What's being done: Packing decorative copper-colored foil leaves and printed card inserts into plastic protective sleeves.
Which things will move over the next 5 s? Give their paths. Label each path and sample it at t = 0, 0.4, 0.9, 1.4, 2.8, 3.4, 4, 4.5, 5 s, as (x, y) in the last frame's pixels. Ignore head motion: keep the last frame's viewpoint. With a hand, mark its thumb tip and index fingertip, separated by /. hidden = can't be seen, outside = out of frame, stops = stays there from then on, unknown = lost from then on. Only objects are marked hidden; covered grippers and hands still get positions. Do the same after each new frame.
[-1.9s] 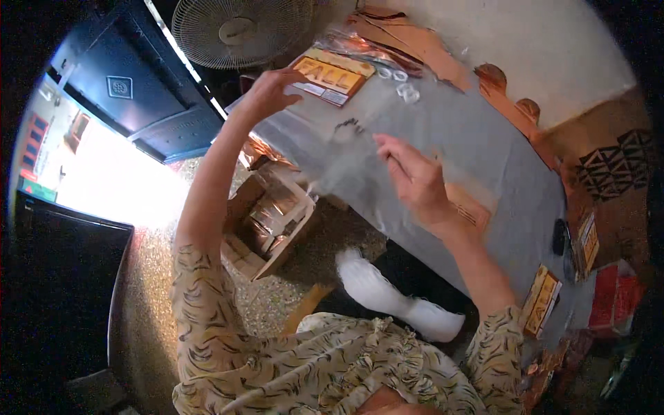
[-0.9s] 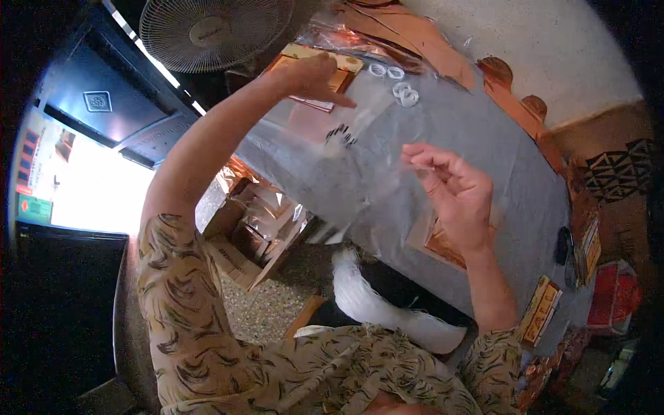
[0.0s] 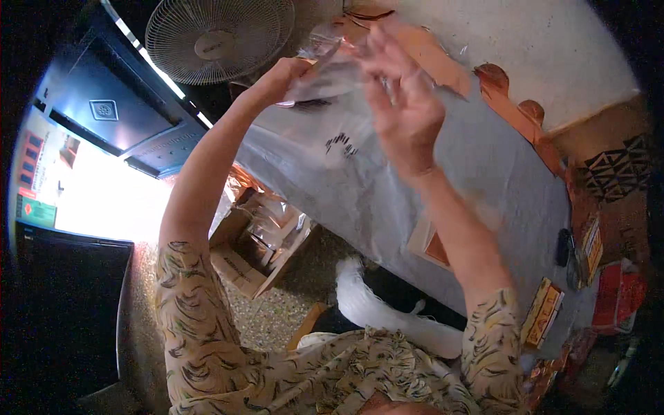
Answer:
empty clear plastic sleeve: (337, 78) (339, 130) (368, 117) hidden (385, 171) (431, 166) (336, 115) (337, 124) hidden
small stack of FALL cards: (316, 65) (321, 66) (322, 82) (320, 93) (320, 93) (317, 87) (309, 62) (320, 80) (336, 103)
left hand: (314, 81)/(311, 78) (317, 73)/(311, 78) (327, 112)/(321, 110) (405, 93)/(398, 87) (358, 141)/(363, 141) (332, 116)/(326, 113) (305, 76)/(297, 77) (323, 101)/(318, 104) (420, 201)/(410, 197)
right hand: (365, 79)/(364, 62) (362, 174)/(361, 171) (360, 145)/(356, 134) (465, 163)/(456, 153) (416, 156)/(406, 156) (436, 152)/(430, 142) (374, 111)/(370, 113) (348, 114)/(347, 119) (480, 182)/(457, 182)

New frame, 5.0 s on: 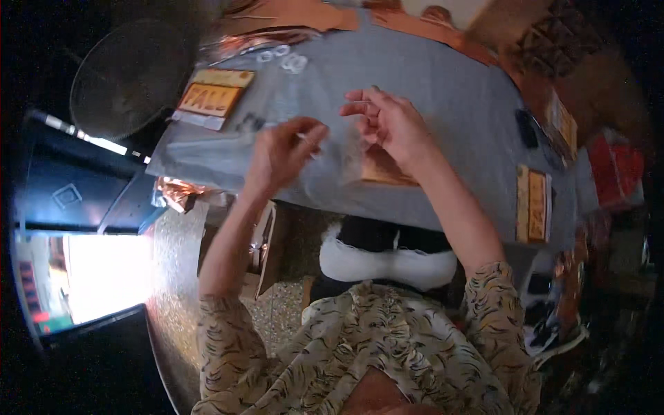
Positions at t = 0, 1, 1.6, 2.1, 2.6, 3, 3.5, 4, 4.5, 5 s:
plastic sleeve with copper foil: (386, 164) (386, 164) (386, 164) (438, 171) (432, 166) (429, 168) (427, 175) stops
left hand: (320, 137)/(312, 139) (360, 152)/(358, 148) (347, 104)/(336, 108) (396, 101)/(414, 105) (412, 110)/(418, 113) (406, 114)/(411, 114) (413, 170)/(423, 139) (403, 145)/(410, 129) (401, 126)/(404, 113) (400, 133)/(408, 129)
right hand: (367, 90)/(348, 102) (475, 288)/(470, 283) (483, 268)/(480, 264) (495, 132)/(480, 124) (477, 128)/(469, 123) (473, 137)/(468, 132) (440, 177)/(439, 146) (458, 155)/(458, 132) (461, 145)/(461, 111) (465, 146)/(462, 136)

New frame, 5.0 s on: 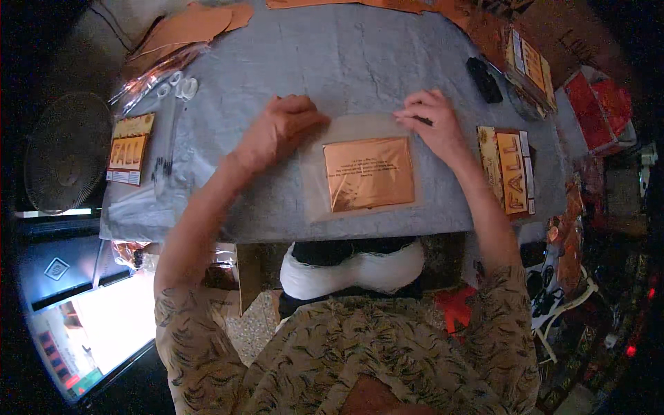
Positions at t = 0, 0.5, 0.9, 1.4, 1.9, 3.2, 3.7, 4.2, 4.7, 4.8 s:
plastic sleeve with copper foil: (365, 169) (369, 172) (361, 179) (361, 179) (368, 169) (256, 264) (271, 259) (274, 268) (237, 299) (234, 297)
left hand: (312, 132)/(321, 123) (311, 162)/(317, 138) (311, 166)/(316, 140) (311, 164)/(313, 138) (377, 114)/(354, 101) (223, 287)/(240, 278) (238, 282)/(255, 286) (250, 285)/(265, 288) (233, 317)/(239, 310) (233, 317)/(237, 309)
right hand: (405, 122)/(399, 112) (417, 128)/(401, 116) (338, 156)/(342, 118) (387, 148)/(398, 116) (403, 136)/(411, 110) (310, 151)/(297, 137) (313, 164)/(313, 172) (302, 187)/(305, 197) (352, 175)/(345, 167) (355, 176)/(347, 167)

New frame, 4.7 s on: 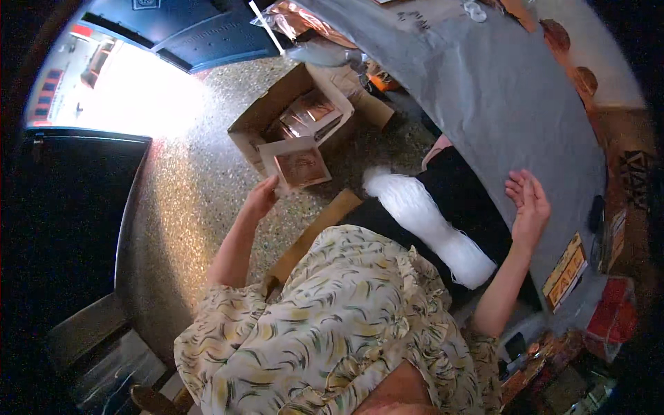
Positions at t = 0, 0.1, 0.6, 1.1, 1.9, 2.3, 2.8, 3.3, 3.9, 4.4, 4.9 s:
plastic sleeve with copper foil: (297, 165) (296, 161) (310, 142) (327, 134) hidden hidden hidden hidden hidden hidden hidden
thick stack of FALL cards: (614, 240) (614, 240) (614, 240) (614, 240) (614, 240) (614, 240) (614, 240) (614, 240) (612, 230) (623, 265) (594, 313)
left hand: (277, 175)/(287, 175) (278, 174)/(287, 172) (295, 169)/(300, 170) (326, 159)/(325, 162) (306, 155)/(313, 156) (471, 167)/(470, 165) (584, 206)/(583, 207) (607, 202)/(602, 202) (618, 235)/(619, 216) (613, 260)/(606, 246) (577, 321)/(585, 301)
right hand: (529, 179)/(521, 170) (528, 181)/(522, 172) (527, 183)/(523, 172) (527, 189)/(524, 177) (509, 179)/(503, 170) (516, 204)/(511, 193) (590, 264)/(591, 258) (607, 269)/(601, 272) (613, 249)/(603, 252) (623, 289)/(617, 281) (595, 332)/(590, 328)

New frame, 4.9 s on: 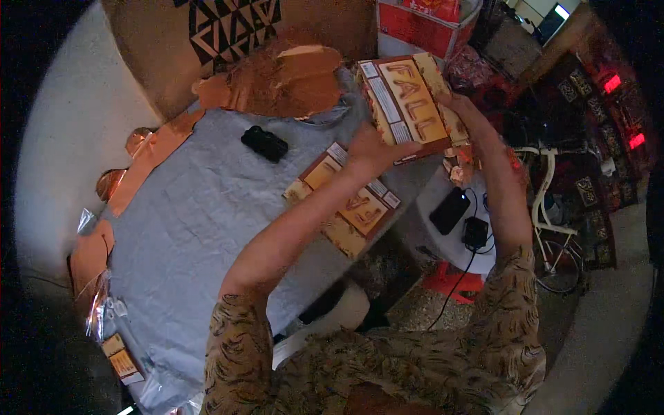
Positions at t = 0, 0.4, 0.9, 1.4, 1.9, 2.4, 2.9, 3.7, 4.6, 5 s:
thick stack of FALL cards: (412, 103) (423, 116) (450, 134) (396, 115) (401, 121) (393, 123) (414, 121) (390, 120) (398, 121) (398, 121)
thin stack of FALL cards: (342, 202) (342, 202) (342, 202) (342, 202) (342, 202) (354, 202) (387, 187) (360, 181) (368, 180) (368, 180)
left hand: (420, 149)/(395, 123) (431, 166)/(410, 137) (451, 181)/(447, 170) (430, 160)/(424, 153) (396, 192)/(387, 167) (351, 240)/(324, 182) (378, 228)/(351, 175) (421, 180)/(411, 147) stops
right hand: (442, 95)/(438, 94) (442, 109)/(438, 103) (459, 125)/(460, 112) (429, 110)/(428, 97) (418, 114)/(413, 110) (427, 110)/(422, 111) (451, 117)/(448, 110) (420, 114)/(425, 108) (419, 101)/(429, 98) (413, 101)/(425, 101)

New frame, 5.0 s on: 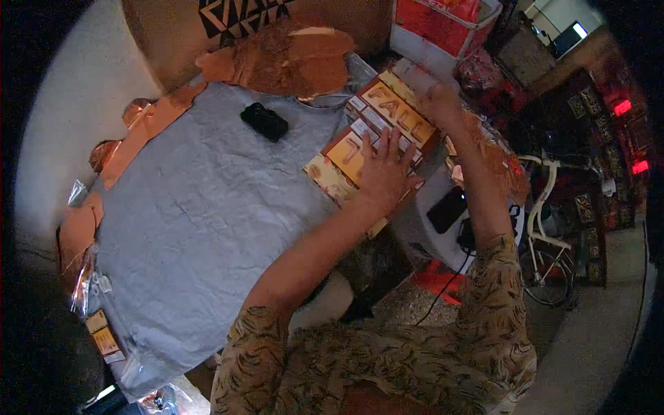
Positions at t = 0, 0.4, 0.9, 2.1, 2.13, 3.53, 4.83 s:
single FALL card: hidden hidden (410, 107) (246, 230) (250, 234) (361, 264) (252, 243)
left hand: (419, 178)/(413, 144) (422, 179)/(414, 146) (425, 181)/(418, 145) (220, 264)/(218, 246) (223, 268)/(220, 249) (342, 278)/(345, 267) (223, 257)/(215, 260)
right hand: (417, 95)/(430, 96) (423, 98)/(430, 98) (432, 88)/(435, 86) (298, 237)/(285, 218) (301, 239)/(287, 221) (397, 264)/(391, 252) (454, 148)/(455, 139)

